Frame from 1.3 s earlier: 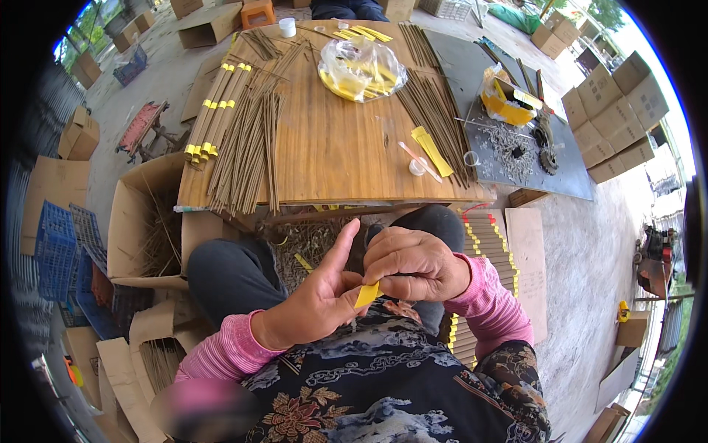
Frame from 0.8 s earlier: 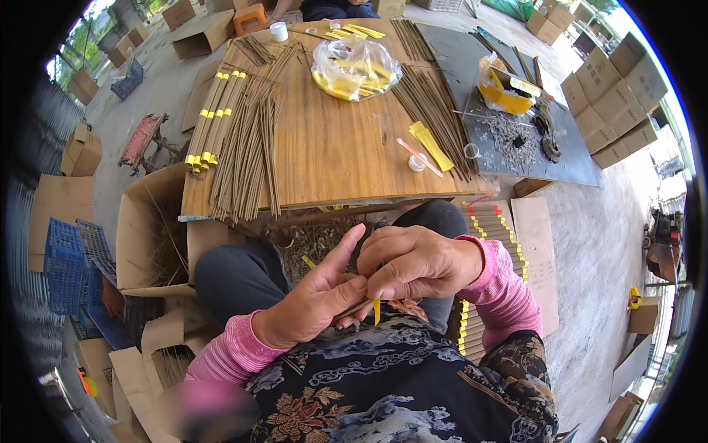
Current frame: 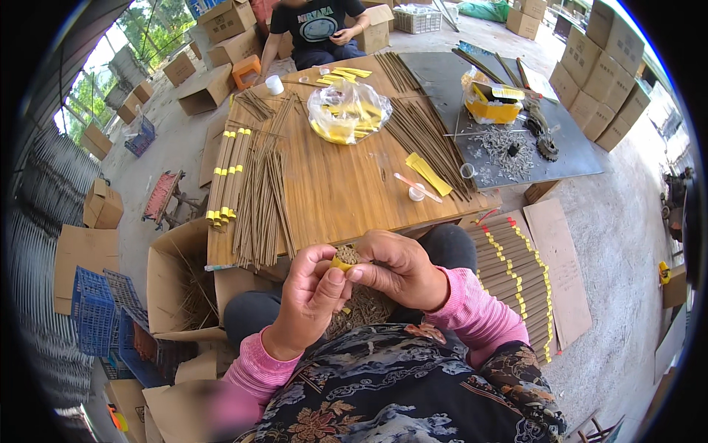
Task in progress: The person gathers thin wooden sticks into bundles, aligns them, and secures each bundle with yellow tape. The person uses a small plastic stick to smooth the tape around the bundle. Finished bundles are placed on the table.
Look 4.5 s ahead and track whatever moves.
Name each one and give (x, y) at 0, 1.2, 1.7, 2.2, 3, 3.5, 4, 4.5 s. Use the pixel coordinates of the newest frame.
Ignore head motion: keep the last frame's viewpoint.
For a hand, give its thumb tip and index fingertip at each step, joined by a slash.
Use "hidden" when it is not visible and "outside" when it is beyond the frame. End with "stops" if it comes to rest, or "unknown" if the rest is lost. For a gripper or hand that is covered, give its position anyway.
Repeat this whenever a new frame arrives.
bundle of thin wooden sticks: (344, 259) (332, 283) (316, 259) (320, 255) (323, 250) (315, 256) (301, 275) (297, 284)
yellow tape strip: (343, 267) (340, 267) (319, 233) (322, 227) (323, 224) (299, 221) (279, 235) (267, 243)
small flat plastic stick: (418, 187) (418, 187) (415, 185) (425, 178) (435, 189) (434, 186) (326, 236) (305, 257)
left hand: (337, 274)/(338, 251) (330, 269)/(356, 257) (305, 232)/(323, 223) (309, 226)/(324, 219) (309, 227)/(323, 212) (284, 224)/(302, 210) (263, 241)/(284, 222) (252, 245)/(275, 227)
right hand: (352, 279)/(366, 271) (344, 286)/(344, 223) (425, 189)/(434, 186) (433, 193)/(436, 195) (446, 190)/(448, 194) (453, 197)/(449, 200) (359, 237)/(354, 239) (336, 255)/(330, 258)

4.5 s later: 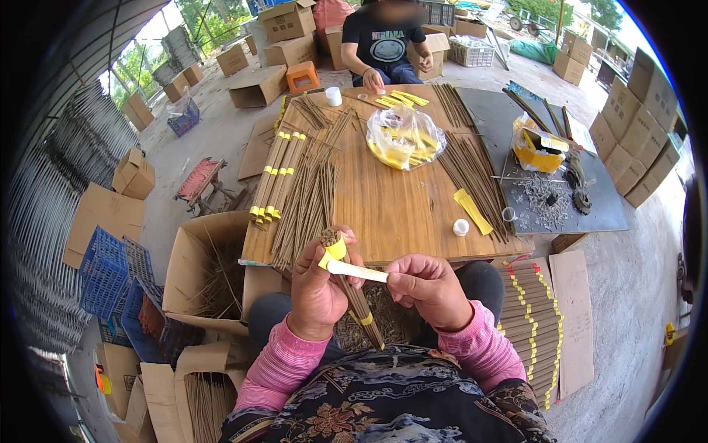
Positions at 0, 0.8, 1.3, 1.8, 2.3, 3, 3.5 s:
small flat plastic stick: (363, 272) (365, 273) (362, 270) (361, 269) (366, 264) (371, 262) (376, 264)
right hand: (394, 275)/(387, 277) (397, 278)/(390, 279) (396, 281)/(387, 274) (397, 281)/(387, 274) (402, 275)/(393, 266) stops

